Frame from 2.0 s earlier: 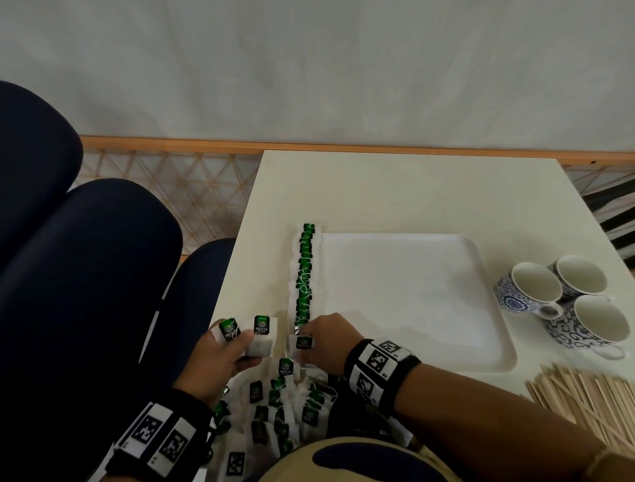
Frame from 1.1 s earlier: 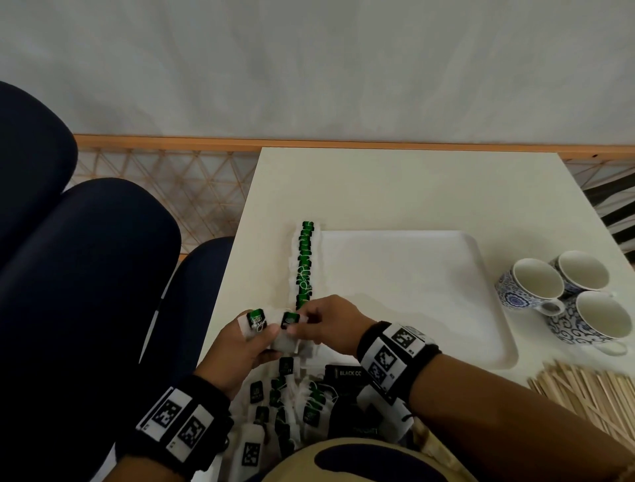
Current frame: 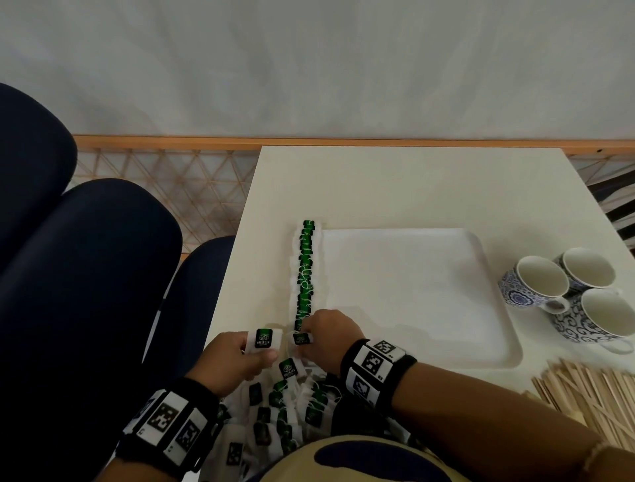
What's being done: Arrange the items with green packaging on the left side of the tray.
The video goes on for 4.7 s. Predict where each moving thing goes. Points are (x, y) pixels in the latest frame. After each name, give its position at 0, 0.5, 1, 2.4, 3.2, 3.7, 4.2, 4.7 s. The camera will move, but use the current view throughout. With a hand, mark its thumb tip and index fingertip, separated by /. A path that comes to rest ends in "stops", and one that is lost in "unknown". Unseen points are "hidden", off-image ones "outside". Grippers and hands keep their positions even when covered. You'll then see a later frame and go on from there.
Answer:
white tea bag with green tag: (264, 340) (284, 324) (309, 342) (307, 331) (307, 331) (307, 331) hidden hidden
white tea bag with green tag: (289, 369) (289, 369) (288, 373) (283, 351) (307, 343) stops
left hand: (274, 355)/(271, 358) (284, 335)/(281, 327) (290, 377)/(281, 373) (282, 359)/(273, 355) (281, 349)/(286, 337) (281, 350)/(285, 336) (278, 341)/(283, 327) (279, 350)/(288, 353)
right hand: (294, 344)/(306, 337) (283, 325)/(302, 336) (312, 340)/(323, 342) (300, 334)/(292, 315) (302, 356)/(327, 354) (294, 356)/(321, 356) (318, 344)/(344, 353) (326, 329)/(344, 343)

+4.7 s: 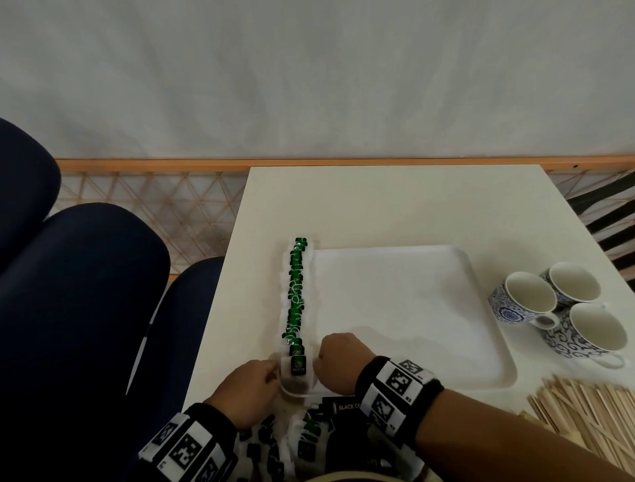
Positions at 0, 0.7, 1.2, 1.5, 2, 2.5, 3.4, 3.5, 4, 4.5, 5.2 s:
left hand: (270, 378)/(279, 380) (280, 351)/(262, 312) (277, 328)/(282, 301) (283, 316)/(291, 295) (283, 296)/(273, 269) (281, 288)/(274, 263) (281, 281)/(272, 256) (281, 285)/(273, 259) (282, 301)/(292, 277) (277, 328)/(294, 304) (260, 376)/(271, 359)
right hand: (318, 354)/(336, 369) (310, 321)/(313, 309) (309, 305)/(316, 289) (301, 294)/(315, 273) (300, 284)/(312, 263) (306, 269)/(316, 251) (308, 263)/(316, 246) (306, 269)/(314, 251) (305, 281)/(314, 261) (308, 306)/(310, 290) (310, 406)/(313, 386)

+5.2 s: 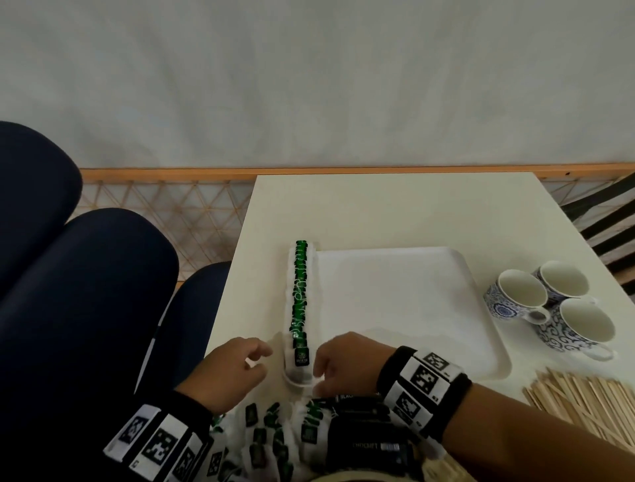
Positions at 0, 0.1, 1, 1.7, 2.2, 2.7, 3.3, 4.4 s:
white tea bag with green tag: hidden hidden hidden (302, 362) (326, 341) (343, 279) (323, 248) (323, 238)
white tea bag with green tag: hidden hidden hidden (276, 367) (276, 338) (278, 308) (276, 294) (328, 253)
left hand: (266, 363)/(277, 349) (263, 379)/(273, 366) (254, 451)/(265, 421) (294, 394)/(302, 369) (286, 357)/(294, 339) (280, 322)/(290, 310) (277, 306)/(283, 297) (277, 298)/(279, 297)
right hand: (313, 391)/(316, 375) (311, 432)/(316, 399) (305, 428)/(318, 417) (292, 379)/(304, 364) (325, 341)/(329, 354) (347, 279)/(350, 286) (327, 251)/(336, 256) (329, 259)/(347, 266)

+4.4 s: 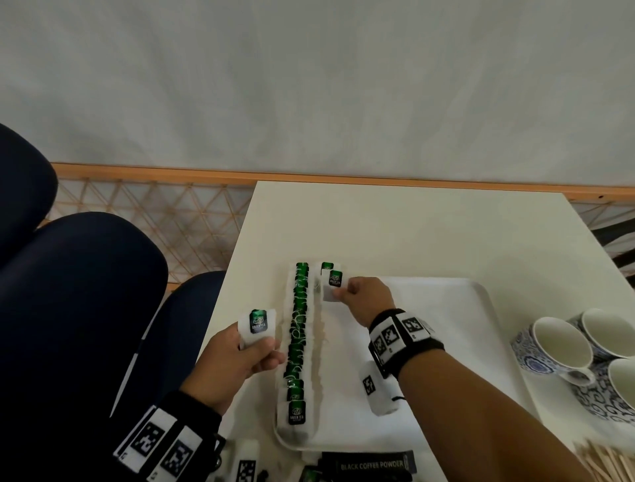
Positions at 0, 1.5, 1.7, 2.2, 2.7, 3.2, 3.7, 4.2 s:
white tea bag with green tag: (333, 283) (328, 271) stops
white tea bag with green tag: (258, 325) (332, 288) (328, 285) (329, 281) (329, 281) (329, 281) (329, 281) hidden
white tea bag with green tag: hidden (262, 326) (264, 327) (265, 331) (274, 333) (300, 314) (324, 291) (325, 288)
left hand: (271, 340)/(273, 337) (269, 333)/(277, 337) (270, 335)/(279, 338) (270, 340)/(278, 341) (276, 337)/(289, 338) (280, 337)/(293, 346) (271, 340)/(283, 344) (265, 347)/(276, 351)
right hand: (334, 288)/(355, 300) (332, 292)/(348, 304) (327, 290)/(342, 297) (325, 303)/(343, 287) (287, 321)/(290, 327) (304, 315)/(314, 327) (330, 289)/(338, 294) (326, 304)/(337, 300)

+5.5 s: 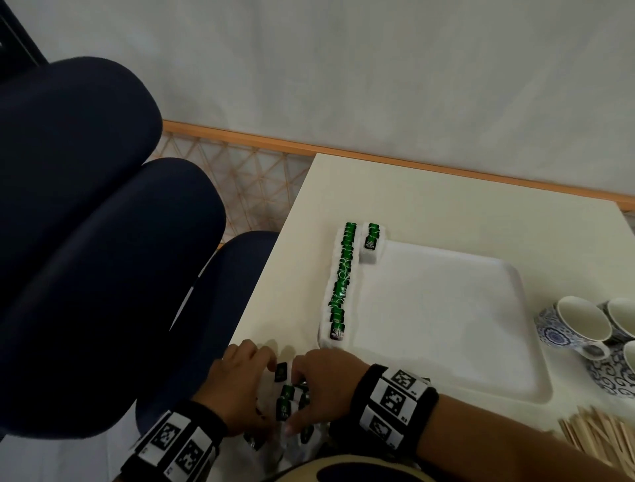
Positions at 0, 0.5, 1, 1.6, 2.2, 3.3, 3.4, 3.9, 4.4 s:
white tea bag with green tag: (284, 409) (284, 409) (313, 316) (355, 280) (370, 251) (374, 243) (374, 243) hidden hidden
white tea bag with green tag: hidden hidden (296, 312) (317, 273) (309, 272) (335, 273) (352, 263) (367, 256) (368, 254)
left hand: (277, 429)/(278, 370) (281, 428)/(279, 376) (316, 332)/(322, 327) (323, 268)/(334, 278) (317, 268)/(325, 280) (330, 276)/(336, 264) (325, 277)/(330, 264) (316, 275)/(323, 266) (307, 277)/(314, 268)
right hand: (285, 429)/(297, 383) (289, 412)/(294, 405) (319, 316)/(316, 314) (363, 277)/(369, 280) (375, 253)/(383, 253) (341, 272)/(350, 282) (359, 261)/(368, 274) (372, 252)/(382, 256) (365, 264)/(378, 260)

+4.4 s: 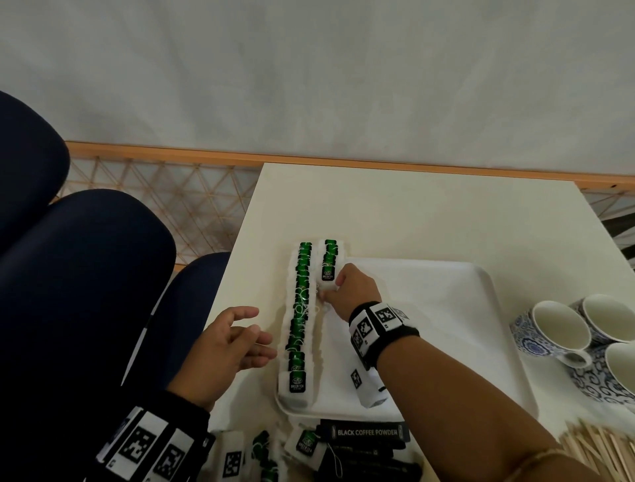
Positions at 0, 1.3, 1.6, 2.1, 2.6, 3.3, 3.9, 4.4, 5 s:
white tea bag with green tag: hidden outside outside (216, 450) (276, 332) (297, 314) (300, 318) (333, 300) (329, 287)
white tea bag with green tag: hidden hidden hidden hidden (280, 314) (292, 298) (288, 303) (266, 307) (267, 314)
left hand: (252, 326)/(260, 313) outside outside outside/(243, 431) (279, 346)/(278, 342) (268, 292)/(303, 301) (286, 307)/(302, 314) (254, 299)/(267, 302) (256, 306)/(268, 310)
right hand: (325, 290)/(338, 284) outside/(215, 477) outside (216, 449)/(225, 439) (274, 358)/(294, 344) (291, 325)/(310, 302) (295, 325)/(295, 304) (331, 296)/(336, 296) (330, 300)/(346, 283)

